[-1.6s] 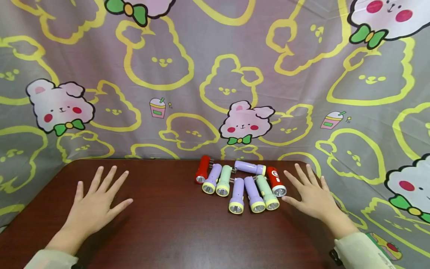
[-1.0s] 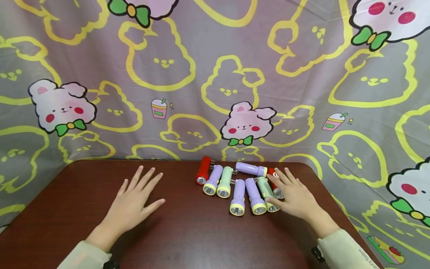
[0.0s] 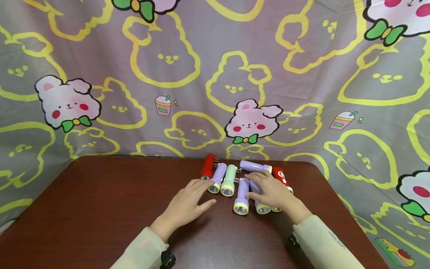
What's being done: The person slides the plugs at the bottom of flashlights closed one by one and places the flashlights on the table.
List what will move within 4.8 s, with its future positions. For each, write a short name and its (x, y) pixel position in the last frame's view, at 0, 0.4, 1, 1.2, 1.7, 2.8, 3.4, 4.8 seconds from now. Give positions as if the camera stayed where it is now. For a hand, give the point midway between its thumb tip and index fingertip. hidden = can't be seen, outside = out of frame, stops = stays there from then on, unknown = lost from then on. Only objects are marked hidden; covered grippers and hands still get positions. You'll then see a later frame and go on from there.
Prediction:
purple flashlight with yellow rim: (243, 196) (243, 196) (243, 196) (242, 195) (242, 197) (239, 194) (233, 192) (217, 194)
left hand: (215, 192) (228, 198) (239, 203) (240, 203) (239, 204) (234, 206) (228, 205) (212, 211)
right hand: (246, 186) (243, 187) (243, 186) (244, 186) (243, 188) (240, 184) (233, 181) (216, 180)

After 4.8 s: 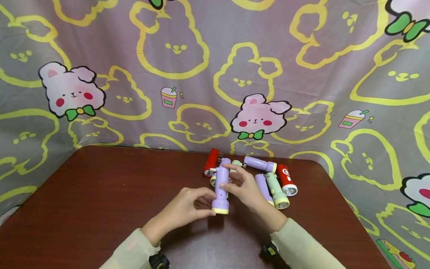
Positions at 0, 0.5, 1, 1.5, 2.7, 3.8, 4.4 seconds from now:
purple flashlight with yellow rim: (221, 191) (214, 195) (215, 195) (215, 195) (215, 196) stops
left hand: (216, 207) (203, 185) (205, 176) (209, 179) (212, 179) stops
right hand: (220, 177) (213, 179) (214, 181) (214, 181) (214, 182) stops

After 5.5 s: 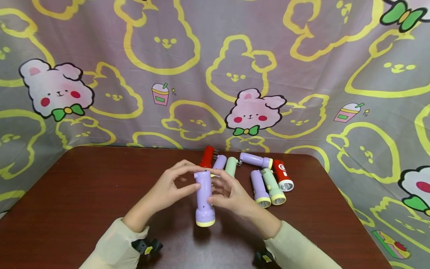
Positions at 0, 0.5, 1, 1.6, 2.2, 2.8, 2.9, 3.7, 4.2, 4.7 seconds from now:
purple flashlight with yellow rim: (204, 199) (200, 197) (191, 196) (176, 198) (162, 203) (149, 203) (147, 202) (139, 206) stops
left hand: (202, 179) (197, 179) (189, 178) (175, 180) (161, 183) (148, 182) (146, 182) (138, 186) (140, 190) (140, 191)
right hand: (205, 185) (200, 183) (190, 182) (175, 186) (164, 193) (151, 194) (149, 193) (142, 198) stops

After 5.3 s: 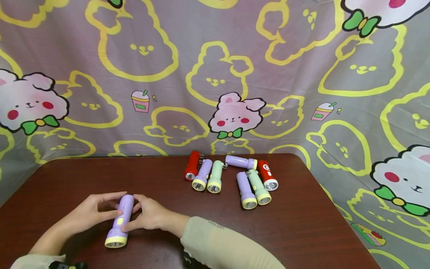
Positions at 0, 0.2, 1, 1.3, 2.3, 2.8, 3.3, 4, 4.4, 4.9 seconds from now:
right hand: (126, 212) (126, 212) (126, 214) (129, 214) (165, 205) (187, 200) (213, 196) (238, 186) stops

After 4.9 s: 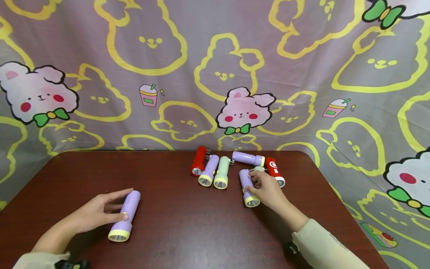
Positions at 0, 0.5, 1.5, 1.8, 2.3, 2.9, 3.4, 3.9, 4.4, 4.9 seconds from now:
purple flashlight with yellow rim: (248, 188) (244, 188) (245, 189) (246, 186) (247, 185) (242, 187) (233, 189) (222, 192) (210, 194) (200, 196)
left hand: (130, 203) (129, 203) (129, 203) (130, 204) (130, 204) (128, 200) (128, 192) (146, 186) (169, 181) (184, 174)
right hand: (248, 182) (243, 183) (244, 183) (245, 181) (246, 180) (240, 182) (231, 184) (221, 186) (209, 189) (199, 191)

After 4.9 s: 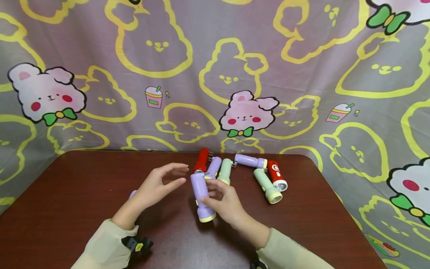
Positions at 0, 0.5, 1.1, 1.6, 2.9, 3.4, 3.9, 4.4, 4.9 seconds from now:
purple flashlight with yellow rim: (202, 197) (196, 197) (196, 198) (195, 199) (194, 199) (195, 199) (194, 198) (194, 198) (190, 199)
left hand: (187, 175) (195, 177) (197, 180) (197, 181) (194, 182) (193, 182) (192, 181) (190, 182) (187, 181)
right hand: (201, 192) (197, 192) (196, 192) (196, 193) (195, 193) (195, 192) (194, 191) (194, 192) (191, 193)

